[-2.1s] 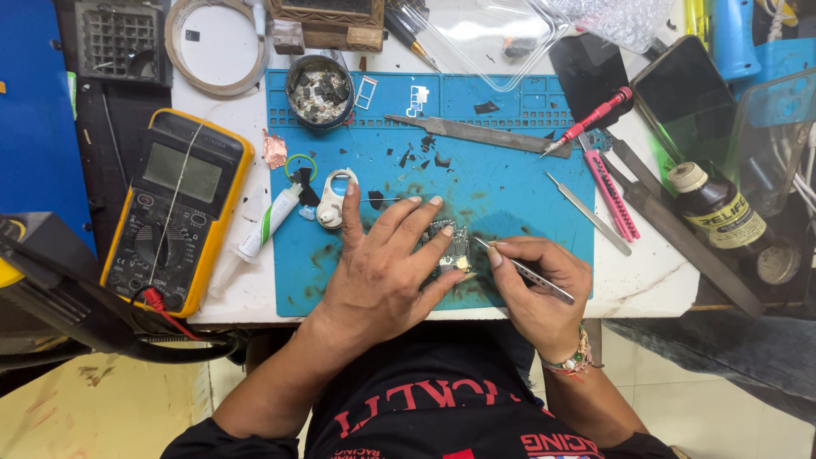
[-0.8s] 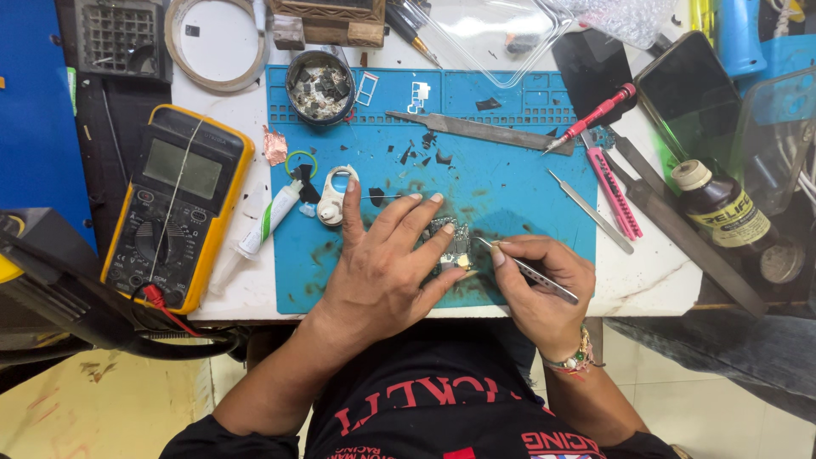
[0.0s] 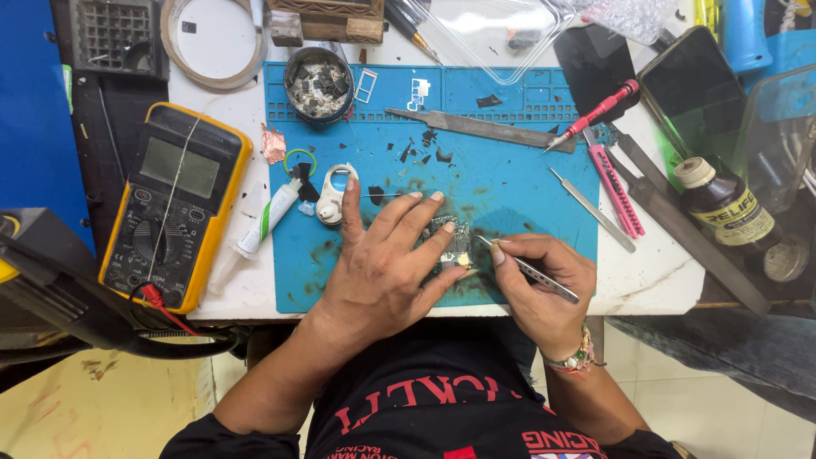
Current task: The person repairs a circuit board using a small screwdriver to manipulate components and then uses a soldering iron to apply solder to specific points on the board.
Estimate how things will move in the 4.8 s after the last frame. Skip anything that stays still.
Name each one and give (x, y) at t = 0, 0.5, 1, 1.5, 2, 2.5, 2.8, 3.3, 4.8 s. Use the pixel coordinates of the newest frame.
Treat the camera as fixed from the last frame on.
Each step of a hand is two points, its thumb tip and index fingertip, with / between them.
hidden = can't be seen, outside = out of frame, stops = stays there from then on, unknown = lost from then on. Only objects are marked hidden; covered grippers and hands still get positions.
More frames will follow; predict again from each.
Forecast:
curved metal tweezers: (529, 270) (534, 266) (526, 263) (527, 263) (525, 259) (527, 261) (531, 259) (548, 261) (515, 253)
round dark tin of scraps: (319, 84) (319, 84) (319, 84) (319, 84) (319, 84) (319, 84) (319, 84) (319, 84) (452, 210)
small circuit board: (451, 244) (452, 242) (453, 241) (453, 241) (453, 239) (453, 241) (453, 243) (443, 269) (443, 269)
left hand: (460, 272)/(447, 229) (460, 272)/(448, 228) (461, 271)/(447, 228) (461, 271)/(447, 228) (461, 271)/(447, 227) (460, 271)/(447, 227) (459, 271)/(447, 226) (434, 247)/(401, 253) (442, 233)/(447, 168)
right hand: (501, 252)/(505, 245) (506, 249)/(510, 241) (498, 248)/(503, 237) (498, 248)/(502, 238) (498, 247)/(503, 237) (498, 246)/(503, 236) (504, 247)/(510, 234) (523, 254)/(526, 240) (488, 229)/(495, 213)

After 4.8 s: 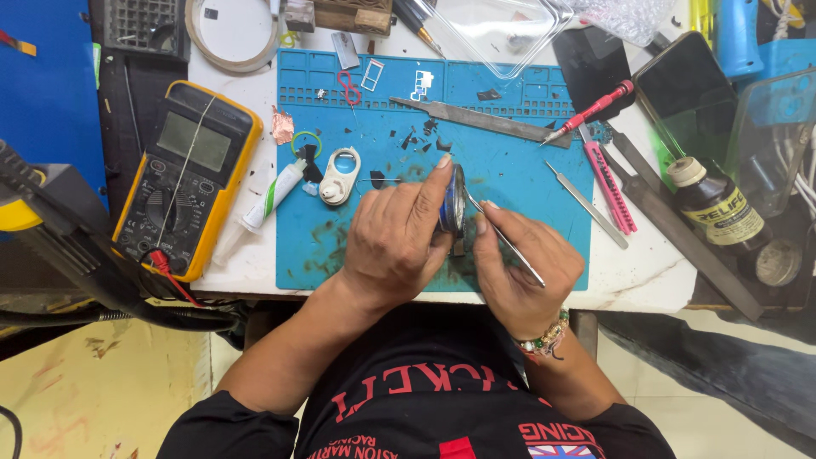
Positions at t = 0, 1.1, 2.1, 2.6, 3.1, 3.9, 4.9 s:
curved metal tweezers: (507, 242) (525, 244) (499, 254) (526, 250) (544, 235) (520, 245) (518, 242)
round dark tin of scraps: (449, 200) (445, 203) (449, 213) (443, 206) (432, 182) (389, 183) (389, 183)
small circuit board: (434, 239) (434, 239) (434, 239) (434, 239) (434, 239) (442, 224) (438, 218)
left hand: (439, 224)/(445, 157) (467, 228)/(431, 158) (452, 223)/(433, 185) (465, 227)/(428, 165) (442, 212)/(419, 140) (464, 262)/(445, 220) (463, 259)/(446, 220)
right hand: (483, 219)/(490, 203) (497, 221)/(507, 207) (477, 220)/(482, 207) (494, 231)/(502, 214) (514, 225)/(531, 205) (498, 240)/(500, 225) (495, 236)/(497, 224)

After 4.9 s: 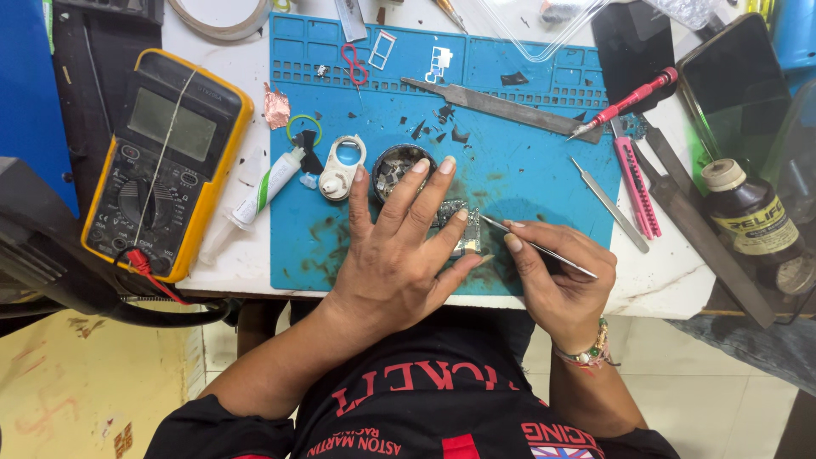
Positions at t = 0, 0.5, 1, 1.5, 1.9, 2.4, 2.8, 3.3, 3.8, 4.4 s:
curved metal tweezers: (538, 246) (546, 250) (563, 230) (526, 241) (523, 240) (524, 242) (526, 242) (527, 241) (527, 244) (565, 187)
left hand: (476, 262)/(459, 217) (476, 262)/(460, 218) (481, 265)/(437, 203) (474, 266)/(433, 204) (474, 264)/(432, 203) (473, 264)/(433, 202) (475, 264)/(432, 202) (474, 264)/(434, 203) (472, 262)/(434, 203) (472, 270)/(445, 195)
right hand: (512, 237)/(516, 225) (523, 238)/(529, 221) (558, 256)/(580, 215) (517, 242)/(519, 230) (513, 238)/(516, 228) (513, 240)/(516, 232) (516, 238)/(519, 228) (517, 238)/(520, 228) (517, 239)/(521, 229) (704, 240)/(728, 224)

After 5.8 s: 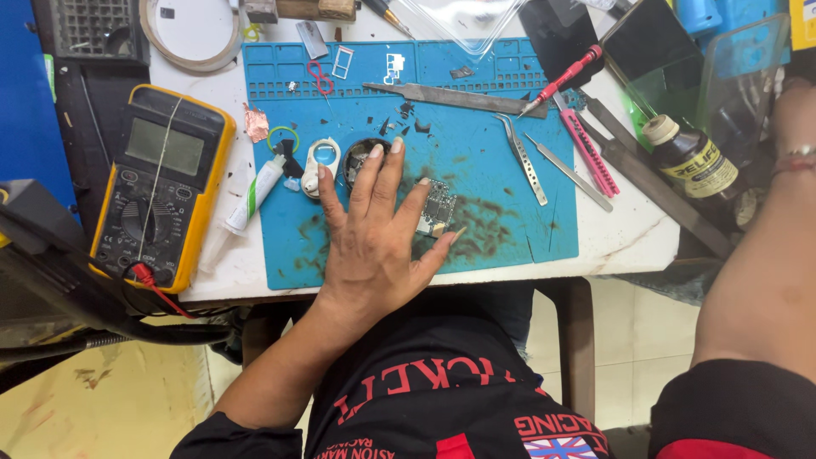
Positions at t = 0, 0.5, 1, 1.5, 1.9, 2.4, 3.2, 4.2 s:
right hand: (780, 81)/(779, 75) (764, 106)/(759, 93) (776, 73)/(763, 69) (772, 73)/(762, 70) (767, 76)/(756, 77) (769, 73)/(767, 64) (773, 69)/(798, 51) (788, 92)/(782, 83)

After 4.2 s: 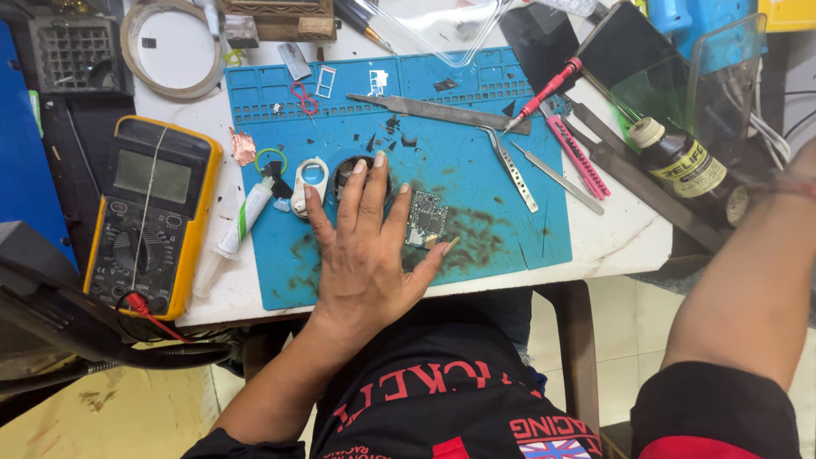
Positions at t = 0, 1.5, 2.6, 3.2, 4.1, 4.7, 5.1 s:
green soldering iron: hidden hidden (520, 263) (519, 264) (628, 203) (641, 219) (614, 256)
long dark flat file: (663, 200) (663, 200) (663, 200) (663, 200) (663, 200) (614, 202) (595, 242)
left hand: (444, 250)/(401, 193) (440, 254)/(400, 194) (431, 249)/(413, 203) (431, 250)/(413, 204) (429, 241)/(407, 200) (431, 251)/(406, 199) (480, 287)/(461, 243)

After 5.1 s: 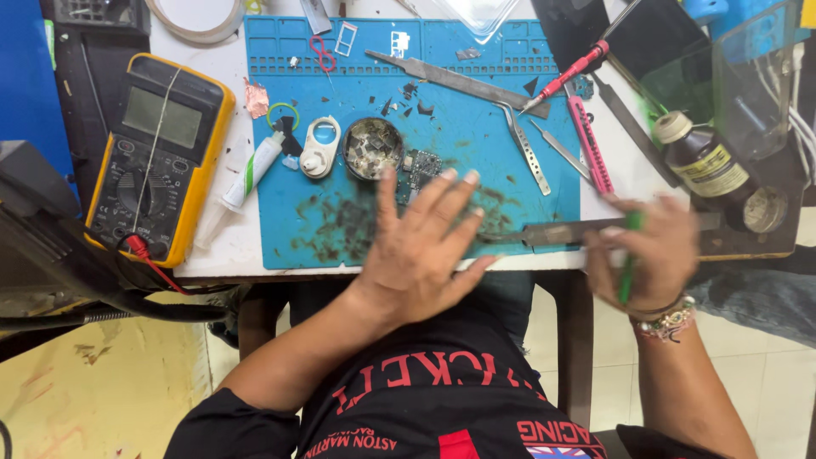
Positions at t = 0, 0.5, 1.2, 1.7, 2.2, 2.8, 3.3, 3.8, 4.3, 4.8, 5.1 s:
green soldering iron: (631, 242) (760, 192) hidden hidden (603, 296) (674, 286) (653, 295) (624, 309) (573, 303) (612, 311) (652, 307)
long dark flat file: (612, 231) (612, 233) (609, 232) (602, 202) (604, 199) (602, 202) (602, 200) (603, 199) (606, 195) (607, 196) (603, 203)
dark bottle with yellow label: (702, 159) (707, 135) hidden hidden hidden hidden hidden hidden hidden hidden hidden
left hand: (489, 259)/(474, 213) (502, 254)/(497, 232) (500, 253)/(494, 234) (489, 242)/(479, 234) stops
right hand: (600, 227)/(621, 225) (685, 171)/(769, 146) (680, 20)/outside (758, 87)/(783, 70) (590, 276)/(603, 276) (660, 261)/(658, 269) (637, 265)/(637, 268) (641, 266)/(625, 280) (591, 279)/(601, 281) (614, 274)/(601, 286) (659, 262)/(652, 266)

